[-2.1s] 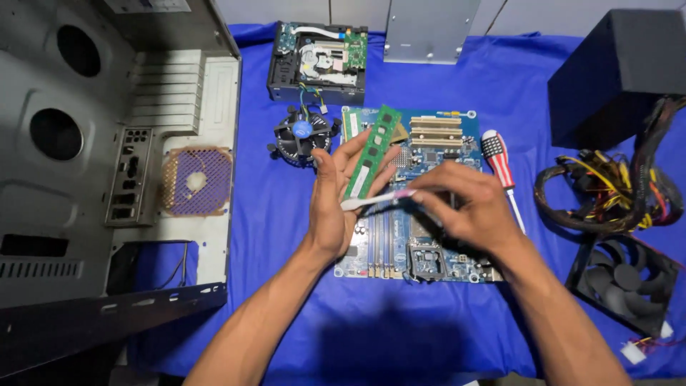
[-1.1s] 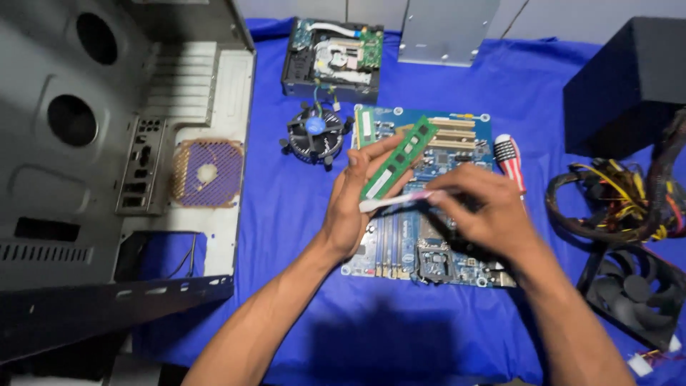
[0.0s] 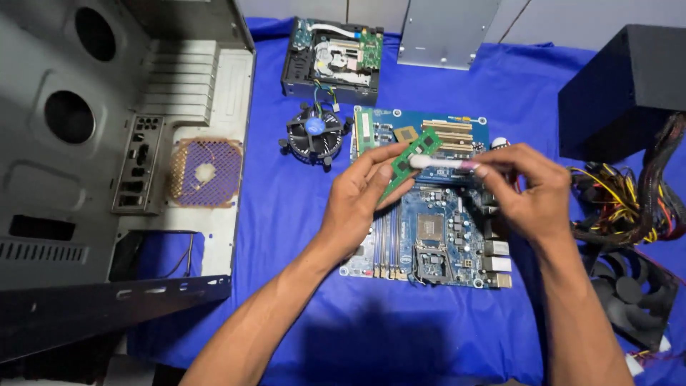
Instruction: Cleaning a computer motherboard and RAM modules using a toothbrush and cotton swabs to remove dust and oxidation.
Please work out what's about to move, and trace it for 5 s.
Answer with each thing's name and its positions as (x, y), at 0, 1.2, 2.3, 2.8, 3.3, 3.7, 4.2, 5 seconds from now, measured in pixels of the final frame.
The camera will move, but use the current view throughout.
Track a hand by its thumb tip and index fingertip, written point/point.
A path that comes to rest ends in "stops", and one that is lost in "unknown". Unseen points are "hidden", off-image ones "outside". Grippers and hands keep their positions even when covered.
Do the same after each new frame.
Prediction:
green RAM stick: (407, 163) (408, 169) (397, 139) (400, 142) (406, 148) (416, 155) (424, 161) (427, 163)
white and pink toothbrush: (461, 164) (483, 143) (453, 175) (455, 172) (454, 170) (450, 169) (462, 159) (465, 151)
left hand: (391, 169)/(407, 149) (390, 183)/(397, 151) (385, 183)/(386, 131) (391, 185)/(388, 132) (390, 191)/(389, 141) (394, 194)/(396, 148) (400, 201)/(409, 152) (398, 199)/(412, 151)
right hand: (476, 166)/(473, 161) (500, 147)/(498, 143) (466, 174)/(471, 169) (467, 166)/(472, 166) (467, 164)/(471, 164) (460, 162)/(466, 163) (477, 156)/(482, 157) (479, 148)/(486, 152)

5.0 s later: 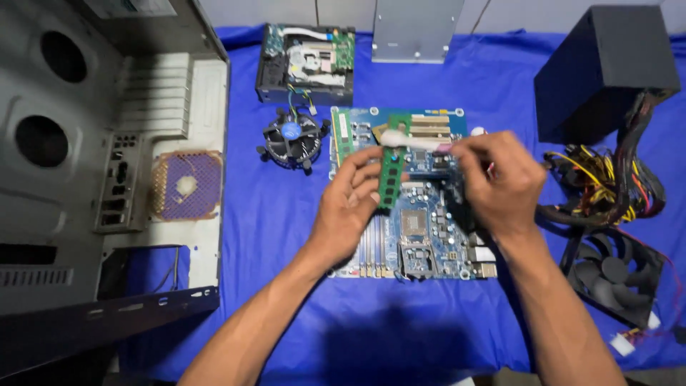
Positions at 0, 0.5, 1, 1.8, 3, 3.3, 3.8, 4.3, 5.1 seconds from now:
green RAM stick: (393, 161) (331, 143) (313, 212) hidden (294, 221) stops
green RAM stick with white label: (343, 133) (343, 133) (343, 133) (355, 142) (378, 125) (385, 130) (389, 137) (391, 139) (413, 156)
white and pink toothbrush: (436, 145) (471, 128) (462, 135) (465, 144) (435, 163) (435, 160) (441, 158) (450, 150) (460, 143)
left hand: (375, 198)/(384, 149) (316, 166)/(316, 131) (289, 221)/(293, 212) (366, 175)/(336, 166) (384, 181)/(380, 130) (392, 185)/(387, 139) (390, 186)/(388, 140) (388, 187)/(387, 143) (391, 201)/(406, 157)
right hand: (449, 141)/(457, 145) (493, 128)/(499, 134) (482, 135)/(489, 140) (480, 140)/(486, 145) (449, 156)/(452, 157) (451, 152)/(454, 154) (455, 150)/(460, 152) (463, 143)/(468, 146) (478, 136)/(481, 143)

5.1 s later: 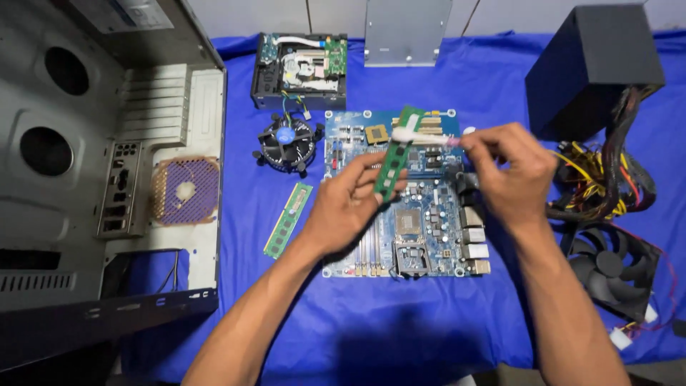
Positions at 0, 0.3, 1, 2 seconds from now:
green RAM stick with white label: (398, 153) (406, 159) (392, 153) (378, 143)
white and pink toothbrush: (446, 140) (459, 124) (455, 127) (421, 151)
left hand: (380, 199)/(393, 156) (376, 193)/(389, 155) (352, 177)/(369, 146) (351, 161)/(367, 152)
right hand: (463, 133)/(466, 139) (487, 120)/(486, 132) (478, 123)/(477, 129) (434, 149)/(437, 151)

